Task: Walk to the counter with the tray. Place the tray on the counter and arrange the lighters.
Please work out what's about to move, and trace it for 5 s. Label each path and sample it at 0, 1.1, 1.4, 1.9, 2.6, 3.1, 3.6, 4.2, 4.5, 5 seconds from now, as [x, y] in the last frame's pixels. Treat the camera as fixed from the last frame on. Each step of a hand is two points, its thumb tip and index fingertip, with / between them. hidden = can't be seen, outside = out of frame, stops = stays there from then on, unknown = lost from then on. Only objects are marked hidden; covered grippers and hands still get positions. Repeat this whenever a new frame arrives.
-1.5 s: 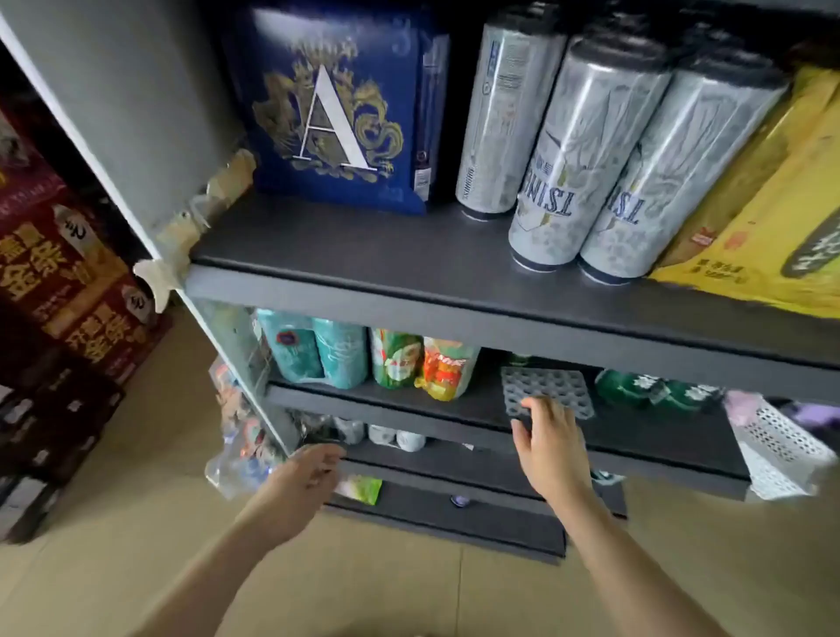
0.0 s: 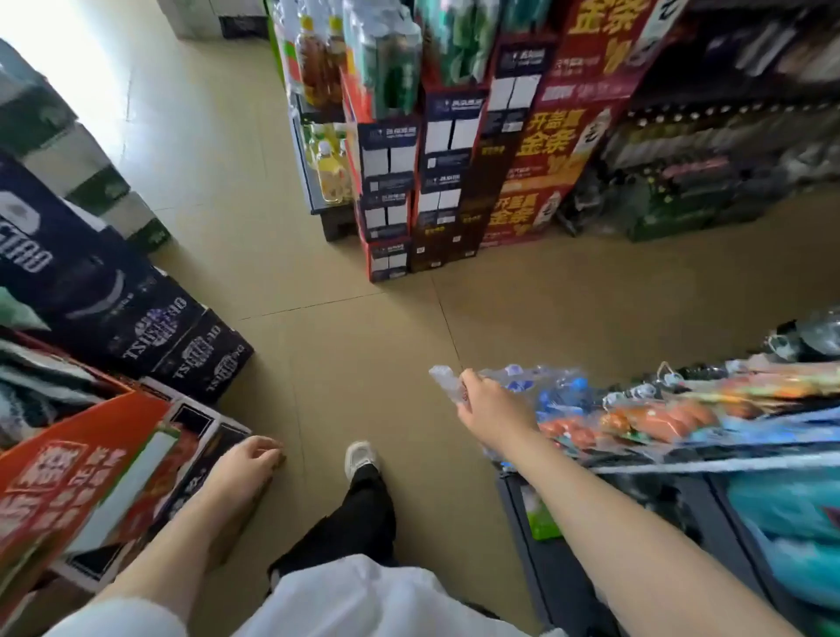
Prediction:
clear plastic tray with oval holes: [462, 398] outside outside outside outside outside outside outside outside outside
left hand: [280, 454]/[285, 451] [112, 88]/[114, 93] [52, 28]/[55, 34] outside outside outside outside outside outside outside
right hand: [465, 396]/[468, 393] [195, 21]/[200, 15] outside outside outside outside outside outside outside outside

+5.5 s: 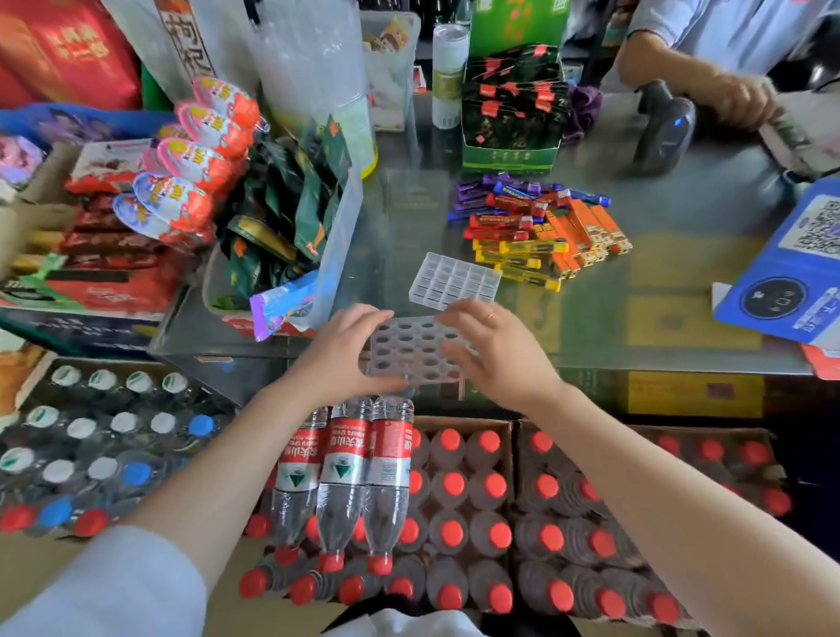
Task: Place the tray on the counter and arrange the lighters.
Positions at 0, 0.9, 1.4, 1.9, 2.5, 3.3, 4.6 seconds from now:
clear plastic tray with oval holes: [415, 351] [441, 315] [444, 309] [446, 308] [447, 311] [442, 309] [453, 302]
clear plastic tray with square holes: [455, 284] [546, 307] [563, 307] stops
yellow lighter: hidden [510, 247] [496, 243] [439, 249] [421, 252] [410, 266] [403, 271]
yellow lighter: [530, 277] [530, 277] [530, 277] [530, 277] [530, 277] [530, 277] [516, 268]
left hand: [411, 382]/[393, 308] [421, 343]/[400, 280] [422, 336]/[400, 267] [424, 339]/[394, 268] [426, 342]/[399, 277] stops
right hand: [440, 343]/[439, 317] [543, 267]/[534, 256] [502, 245]/[495, 230] [441, 247]/[446, 227] [416, 247]/[425, 239] [397, 264]/[419, 260] [518, 266]/[519, 259]

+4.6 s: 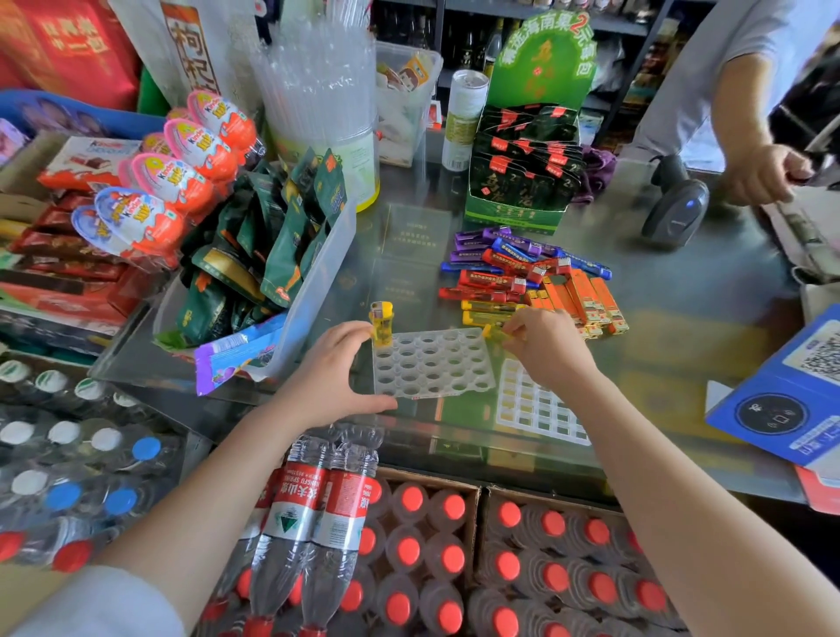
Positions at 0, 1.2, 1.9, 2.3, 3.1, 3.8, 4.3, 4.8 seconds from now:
yellow lighter: [504, 334] [391, 349] [377, 338] [388, 327] stops
yellow lighter: [486, 319] [486, 319] [486, 319] [469, 315] [458, 320] [400, 357] [388, 348] [392, 338]
yellow lighter: [491, 307] [491, 307] [491, 307] [491, 307] [491, 307] [491, 307] [491, 307] [474, 317]
right hand: [506, 332]/[509, 323] [393, 346]/[399, 327] [369, 339]/[384, 326] [474, 323]/[471, 310] [468, 333]/[470, 346] [395, 352]/[403, 361] [378, 348]/[398, 354] [495, 320]/[487, 308]

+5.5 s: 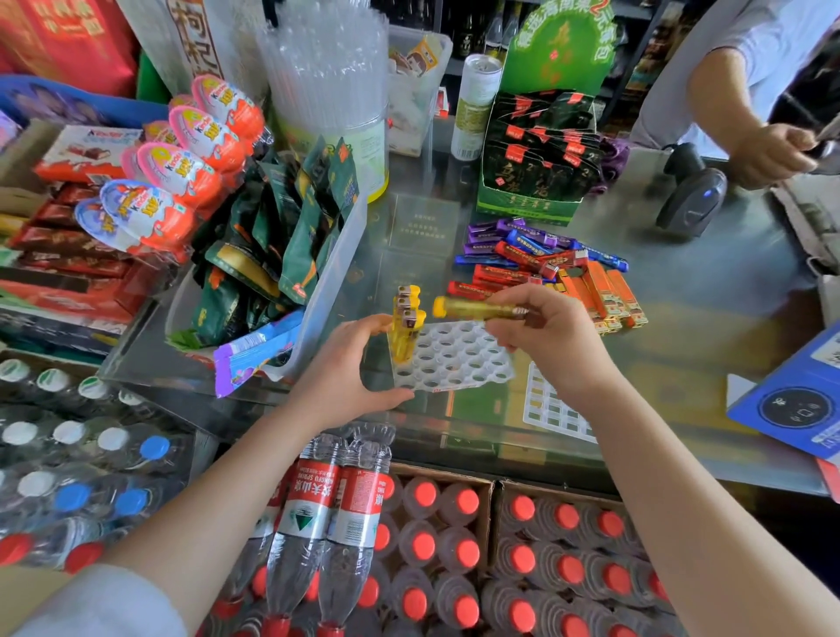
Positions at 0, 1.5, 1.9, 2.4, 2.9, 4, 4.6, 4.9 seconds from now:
clear plastic tray with oval holes: [450, 356] [449, 355] [458, 343] [461, 355] [461, 371] [466, 365] [470, 349] [466, 353]
yellow lighter: [480, 310] [413, 356] stops
red lighter: [475, 292] [475, 292] [476, 288] [475, 293] [451, 324] [436, 310] stops
red lighter: [507, 276] [507, 276] [507, 276] [507, 276] [507, 276] hidden [490, 275] [478, 283]
left hand: [411, 393]/[393, 317] [412, 391]/[400, 317] [421, 380]/[410, 307] [421, 398]/[408, 321] [420, 411]/[407, 333] [424, 397]/[411, 325] [430, 381]/[414, 305] [426, 385]/[412, 310]
right hand: [485, 327]/[486, 308] [442, 343]/[442, 326] [500, 293]/[495, 285] [477, 304]/[479, 292] [450, 327]/[451, 311] [458, 313]/[475, 265] [509, 280]/[514, 263] [500, 289]/[501, 281]

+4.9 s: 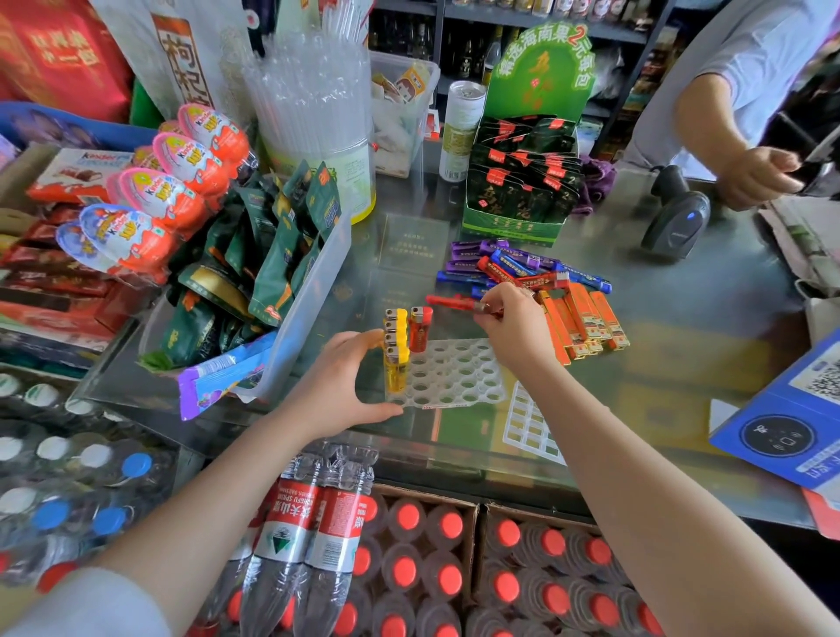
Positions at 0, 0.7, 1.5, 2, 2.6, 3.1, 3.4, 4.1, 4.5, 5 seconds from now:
clear plastic tray with oval holes: [444, 374] [429, 387] [424, 387] [422, 386] [432, 375] [436, 381] stops
red lighter: [459, 303] [432, 330] [412, 358] [392, 359] [409, 351] stops
red lighter: [483, 311] [483, 311] [483, 311] [483, 311] [478, 305] [465, 319] [458, 342] [423, 368] [413, 365] [427, 345]
left hand: [402, 407]/[390, 331] [383, 421]/[374, 342] [389, 422]/[374, 348] [387, 420]/[376, 349] [390, 414]/[370, 347] [396, 422]/[373, 354] [394, 420]/[375, 353] stops
right hand: [481, 310]/[482, 301] [435, 331]/[443, 314] [424, 355]/[421, 338] [402, 355]/[403, 341] [506, 314]/[493, 299] [477, 326]/[479, 313] [469, 343]/[465, 327] [419, 362]/[425, 350] [417, 355]/[418, 340] [413, 372]/[425, 344]

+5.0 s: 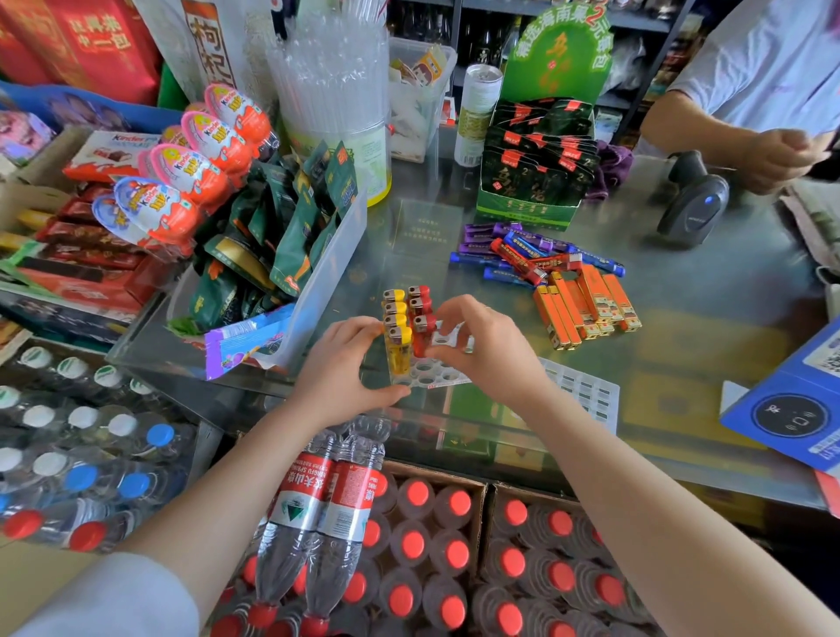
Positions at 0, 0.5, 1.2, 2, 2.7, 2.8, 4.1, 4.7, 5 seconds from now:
clear plastic tray with oval holes: [446, 357] [461, 340] stops
red lighter: [518, 261] [512, 255] [496, 303] [445, 329] stops
red lighter: [554, 263] [554, 263] [554, 263] [554, 263] [554, 263] [554, 263] [500, 311] [506, 299] [462, 336]
left hand: [407, 387]/[391, 329] [424, 370]/[412, 310] stops
right hand: [425, 345]/[437, 319] [525, 268]/[532, 252] [491, 305]/[491, 293] [450, 332]/[450, 317] [440, 344]/[453, 328] [461, 331]/[473, 321] [518, 289]/[517, 277] [503, 297]/[504, 279] [459, 345]/[463, 332]

